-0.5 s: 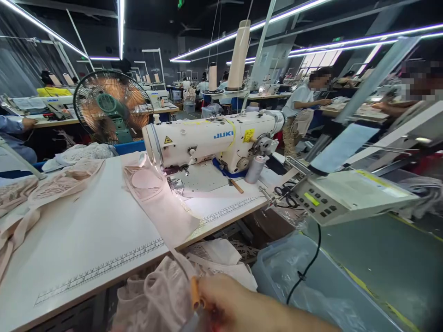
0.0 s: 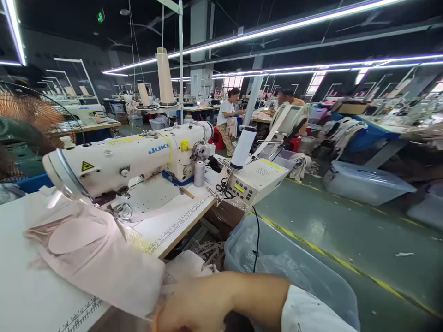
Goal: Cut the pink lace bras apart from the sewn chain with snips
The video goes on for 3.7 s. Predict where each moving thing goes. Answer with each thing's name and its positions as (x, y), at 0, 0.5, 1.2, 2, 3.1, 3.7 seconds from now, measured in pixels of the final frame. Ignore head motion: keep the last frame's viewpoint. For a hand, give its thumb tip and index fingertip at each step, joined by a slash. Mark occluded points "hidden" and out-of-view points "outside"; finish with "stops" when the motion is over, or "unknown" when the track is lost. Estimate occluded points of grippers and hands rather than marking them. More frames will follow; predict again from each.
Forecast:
red and orange handled scissors: (156, 320) outside outside outside outside outside
right hand: outside outside/(150, 327) outside outside outside outside

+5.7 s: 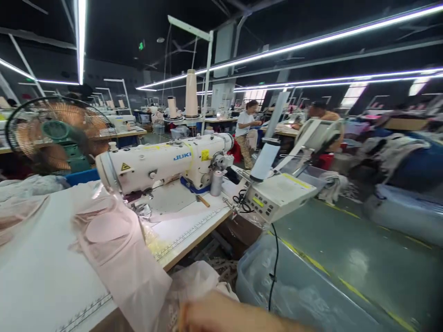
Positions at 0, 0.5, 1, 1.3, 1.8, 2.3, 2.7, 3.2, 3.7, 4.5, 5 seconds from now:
red and orange handled scissors: hidden outside outside (203, 305) (172, 308) (160, 320) outside outside (169, 329) (180, 274) outside
right hand: (198, 326)/(201, 325) outside outside outside/(200, 319) outside/(166, 321) outside/(161, 331) outside outside unknown

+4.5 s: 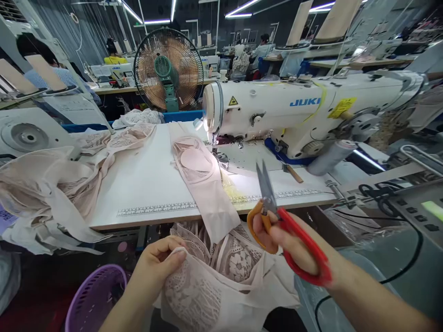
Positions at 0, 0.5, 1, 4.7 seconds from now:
red and orange handled scissors: (278, 221) (233, 271) (236, 270) (243, 235)
pink lace bra: (204, 297) (203, 312) (208, 310) hidden
pink lace bra: (203, 180) (203, 180) (203, 180) (193, 228)
left hand: (188, 251)/(183, 260) (194, 281)/(192, 293) (200, 283)/(196, 293) unknown
right hand: (258, 236)/(256, 245) (235, 280)/(239, 275) (236, 281)/(247, 270) (237, 255)/(247, 244)

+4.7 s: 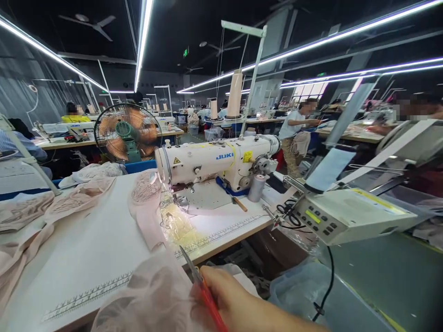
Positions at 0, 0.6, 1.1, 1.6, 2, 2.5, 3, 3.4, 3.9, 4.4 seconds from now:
red and orange handled scissors: (203, 289) (196, 299) (190, 307) (175, 303) (165, 305) (162, 307) (164, 304) outside outside outside
pink lace bra: (152, 300) outside outside outside outside outside outside outside outside outside

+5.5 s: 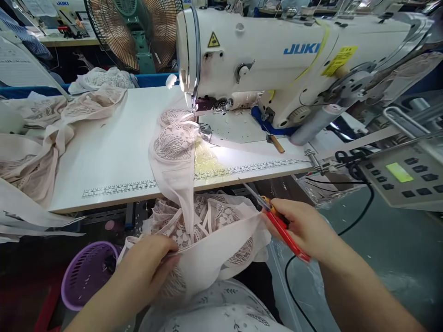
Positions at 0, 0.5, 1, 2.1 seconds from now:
red and orange handled scissors: (274, 218) (213, 255) (231, 254) (233, 224)
pink lace bra: (204, 258) (202, 278) (186, 272) (211, 272)
left hand: (173, 253)/(176, 256) (194, 258)/(201, 263) (154, 250)/(151, 235) (210, 230)/(211, 243)
right hand: (263, 218)/(285, 227) (218, 264)/(219, 257) (236, 265)/(237, 259) (203, 236)/(217, 223)

